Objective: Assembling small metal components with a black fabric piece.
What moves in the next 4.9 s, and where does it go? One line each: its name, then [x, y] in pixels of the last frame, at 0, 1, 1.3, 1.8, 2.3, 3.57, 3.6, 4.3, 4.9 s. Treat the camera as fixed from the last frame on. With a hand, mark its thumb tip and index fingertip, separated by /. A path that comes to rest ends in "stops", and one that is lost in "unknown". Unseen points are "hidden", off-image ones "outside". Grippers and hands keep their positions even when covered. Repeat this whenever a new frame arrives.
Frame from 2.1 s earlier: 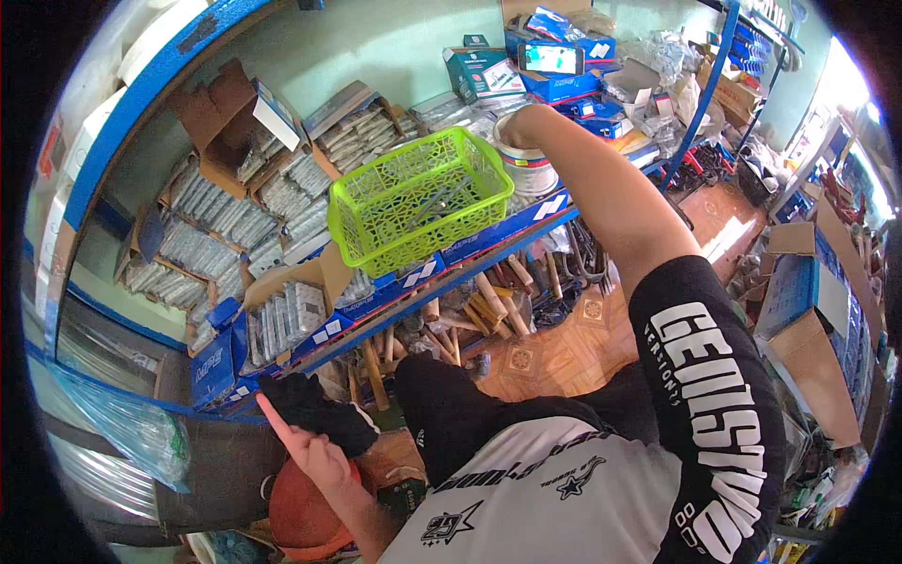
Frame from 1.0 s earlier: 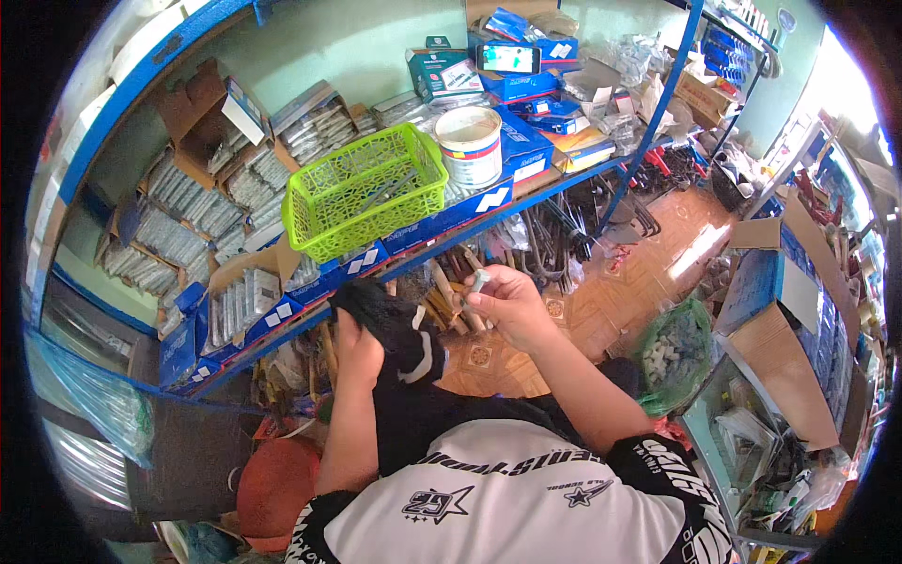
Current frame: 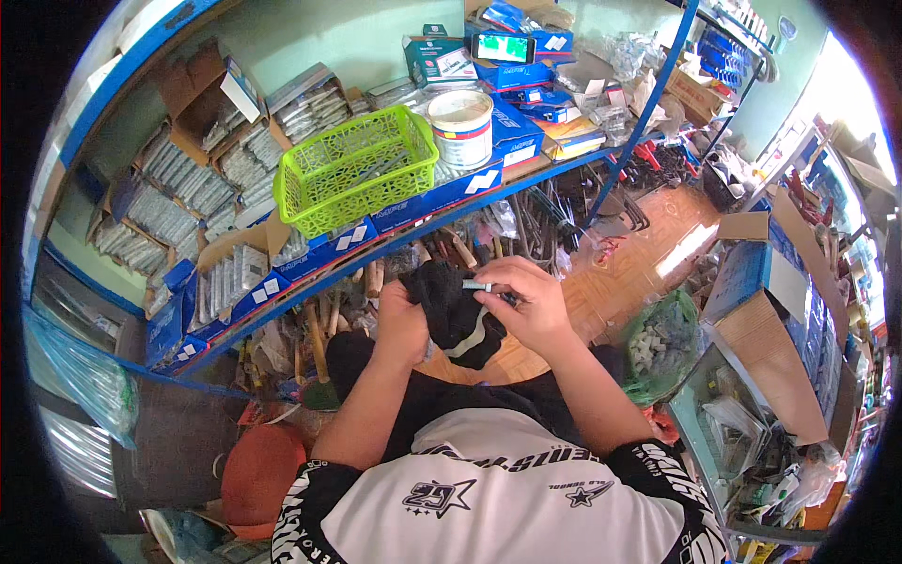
black cloth with pale stripe: [451, 307] [432, 300] [436, 304] [432, 296] [412, 298] [453, 302] [454, 305] [427, 291] [352, 291]
silver metal bolt: [481, 286] [462, 284] [466, 291] [466, 288] [455, 295] [475, 288] [474, 288] [450, 293] [377, 234]
left hand: [451, 289]/[451, 279] [441, 291]/[439, 274] [441, 290]/[439, 278] [441, 290]/[441, 278] [423, 284]/[422, 277] [451, 297]/[467, 273] [451, 298]/[466, 272] [428, 277]/[436, 256] [345, 265]/[354, 263]
right hand: [478, 296]/[481, 279] [478, 293]/[475, 276] [476, 285]/[467, 283] [474, 296]/[463, 288] [459, 309]/[453, 296] [474, 290]/[465, 274] [474, 292]/[465, 278] [448, 304]/[443, 284] [379, 236]/[377, 220]

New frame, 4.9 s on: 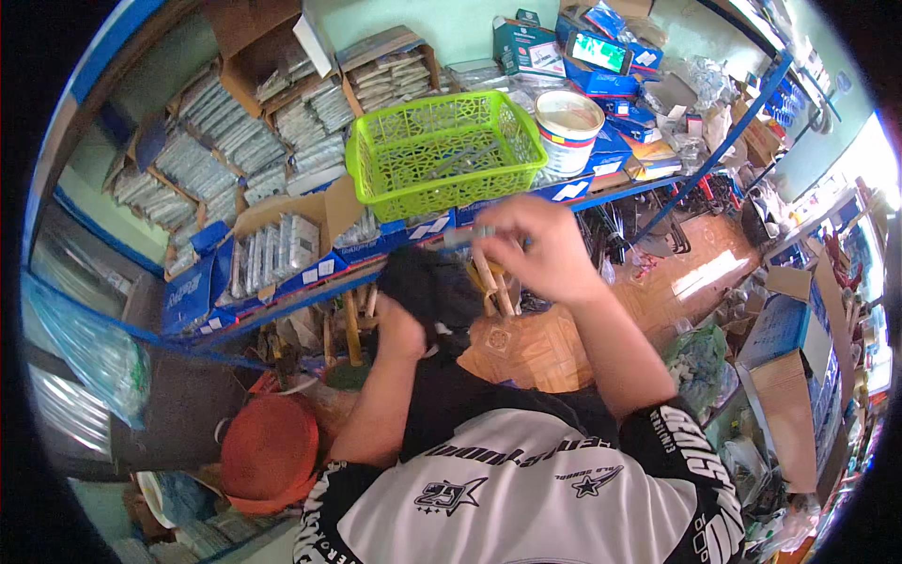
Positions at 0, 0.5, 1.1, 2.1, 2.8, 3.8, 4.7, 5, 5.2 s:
black cloth with pale stripe: [431, 293] [312, 378] [304, 366] [451, 306] [543, 326] [508, 342] [535, 328] [538, 343] [529, 342]
silver metal bolt: [467, 234] [449, 139] [449, 139] hidden hidden hidden hidden hidden hidden
silver metal bolt: hidden hidden hidden [482, 241] [588, 285] [561, 324] [574, 324] [568, 328] [563, 331]
left hand: [428, 265]/[435, 261] [271, 352]/[290, 356] [263, 369]/[269, 355] [467, 305]/[453, 260] [552, 310]/[556, 291] [530, 334]/[534, 306] [545, 323]/[552, 294] [562, 341]/[567, 325] [552, 339]/[551, 331]
right hand: [484, 243]/[485, 225] [512, 104]/[517, 98] [551, 140]/[541, 137] [484, 265]/[482, 242] [580, 302]/[587, 269] [572, 337]/[571, 319] [585, 331]/[588, 324] [576, 327]/[575, 310] [569, 331]/[566, 316]

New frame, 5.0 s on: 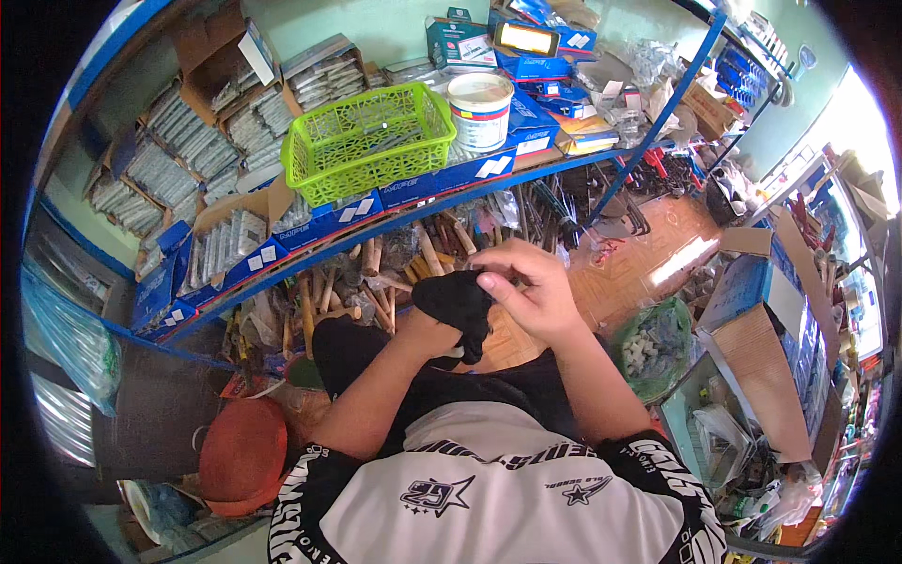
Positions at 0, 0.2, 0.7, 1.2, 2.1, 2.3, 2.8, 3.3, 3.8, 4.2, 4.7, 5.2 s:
black cloth with pale stripe: [457, 306] [451, 308] [449, 303] [455, 300] [462, 299] [463, 303] [458, 311] [414, 298] [369, 286] [270, 329] [277, 368] [247, 354]
silver metal bolt: [482, 288] [476, 290] [461, 295] [497, 247] [498, 285] [503, 286] [502, 297] [463, 292] [407, 261] [389, 133] hidden hidden
left hand: [480, 303]/[486, 287] [473, 303]/[474, 296] [478, 300]/[478, 277] [475, 303]/[484, 282] [480, 290]/[481, 279] [483, 293]/[487, 287] [477, 305]/[475, 300] [434, 304]/[433, 291] [379, 277]/[385, 262] [233, 303]/[250, 294] [285, 379]/[285, 363] [236, 378]/[219, 348]
right hand: [481, 280]/[478, 263] [476, 285]/[471, 271] [475, 282]/[472, 263] [499, 262]/[503, 254] [498, 296]/[496, 277] [509, 294]/[507, 276] [506, 306]/[508, 293] [484, 291]/[481, 277] [436, 258]/[432, 250] [402, 120]/[407, 116] [470, 123]/[464, 124] [479, 120]/[471, 119]

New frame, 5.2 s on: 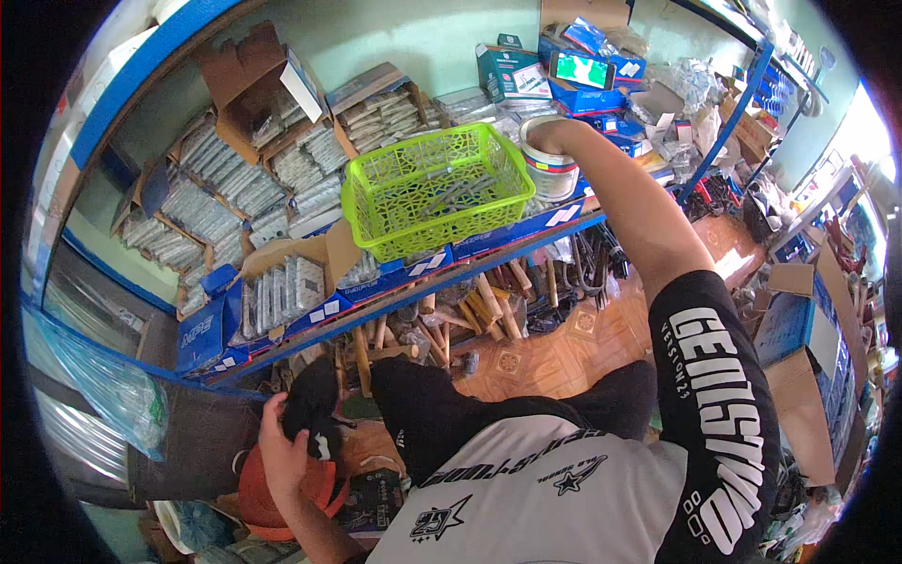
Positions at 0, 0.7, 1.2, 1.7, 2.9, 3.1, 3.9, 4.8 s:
black cloth with pale stripe: [313, 406] [336, 350] [572, 376] [577, 381] [554, 348] [561, 361] [549, 333] [523, 329]
silver metal bolt: hidden [582, 154] [605, 346] [615, 375] hidden hidden [571, 350] [589, 311]
left hand: [301, 429]/[282, 400] [294, 363]/[306, 334] [563, 385]/[574, 326] [567, 392]/[569, 381] [548, 347]/[554, 331] [551, 370]/[563, 350] [543, 319]/[542, 302] [485, 300]/[520, 279]
right hand: [543, 161]/[534, 158] [569, 166]/[576, 150] [593, 357]/[596, 342] [606, 383]/[605, 372] [590, 347]/[588, 332] [602, 349]/[600, 335] [592, 363]/[594, 359] [623, 333]/[620, 332]

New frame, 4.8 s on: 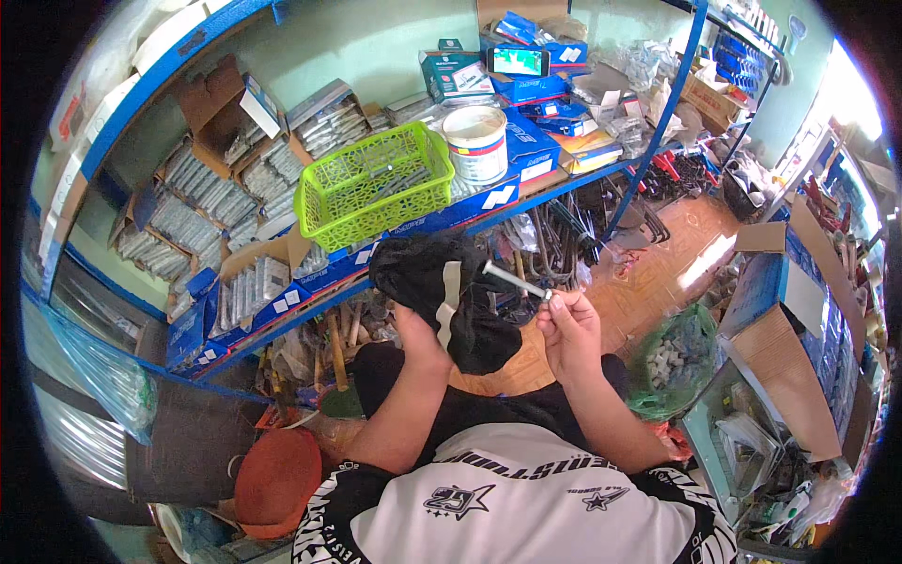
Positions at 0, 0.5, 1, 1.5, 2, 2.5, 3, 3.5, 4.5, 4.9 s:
black cloth with pale stripe: [444, 299] [499, 290] [507, 325] [427, 290] [305, 338] [257, 423] [263, 417] [260, 407] [429, 280] [430, 287]
silver metal bolt: [516, 281] [497, 290] [477, 301] [456, 311] [389, 173] hidden hidden hidden hidden hidden
silver metal bolt: hidden hidden hidden hidden hidden hidden hidden [469, 122] [461, 277] [457, 278]
left hand: [404, 274]/[436, 252] [477, 288]/[483, 278] [497, 321]/[505, 309] [416, 273]/[415, 257] [272, 333]/[289, 312] [224, 448]/[232, 414] [227, 443]/[224, 418] [227, 429]/[237, 394] [419, 258]/[421, 254] [422, 263]/[422, 257]
right hand: [555, 300]/[551, 299] [495, 335]/[513, 347] [512, 305]/[505, 290] [479, 322]/[490, 314] [410, 175]/[422, 170] [483, 129]/[487, 126] [465, 136]/[470, 133] [478, 123]/[471, 118] [481, 285]/[484, 279] [476, 293]/[477, 270]

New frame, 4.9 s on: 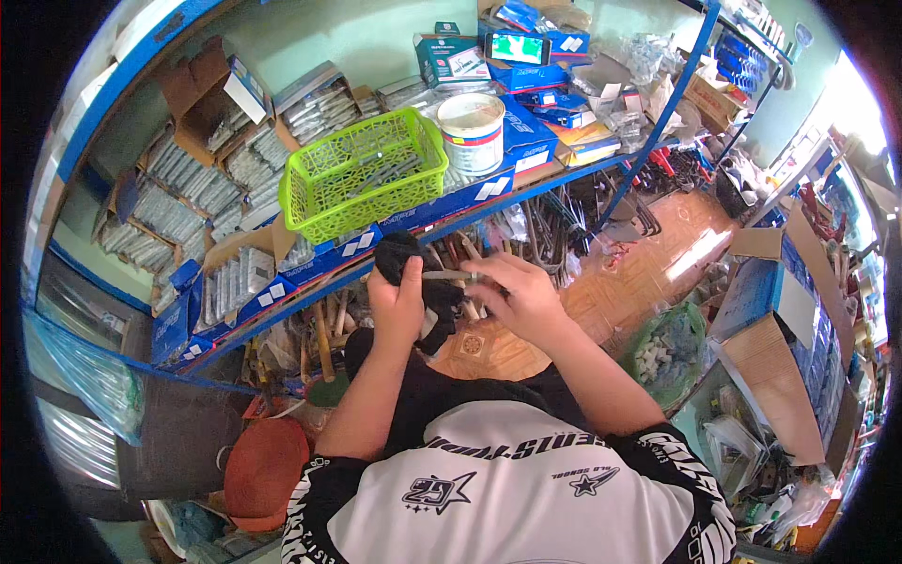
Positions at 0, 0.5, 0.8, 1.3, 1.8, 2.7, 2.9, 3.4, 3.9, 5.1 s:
black cloth with pale stripe: [420, 282] [438, 284] [422, 286] [443, 284] [412, 268] [459, 310] [464, 309] [466, 305] [461, 309] [393, 287]
silver metal bolt: [450, 275] [460, 268] [450, 283] [475, 267] [491, 255] [477, 280] [481, 280] [491, 280] [495, 272] [428, 290]
left hand: [412, 257]/[412, 250] [402, 255]/[409, 240] [407, 276]/[412, 251] [373, 267]/[415, 235] [424, 279]/[421, 247] [467, 310]/[473, 287] [469, 309]/[482, 291] [459, 288]/[473, 263] [473, 302]/[482, 280] [405, 280]/[397, 256]
right hand: [469, 291]/[470, 267] [491, 270]/[489, 280] [471, 305]/[470, 293] [481, 290]/[470, 291] [480, 297]/[473, 279] [487, 291]/[476, 274] [489, 290]/[476, 267] [493, 291]/[492, 274] [492, 280]/[496, 268] [444, 293]/[434, 284]

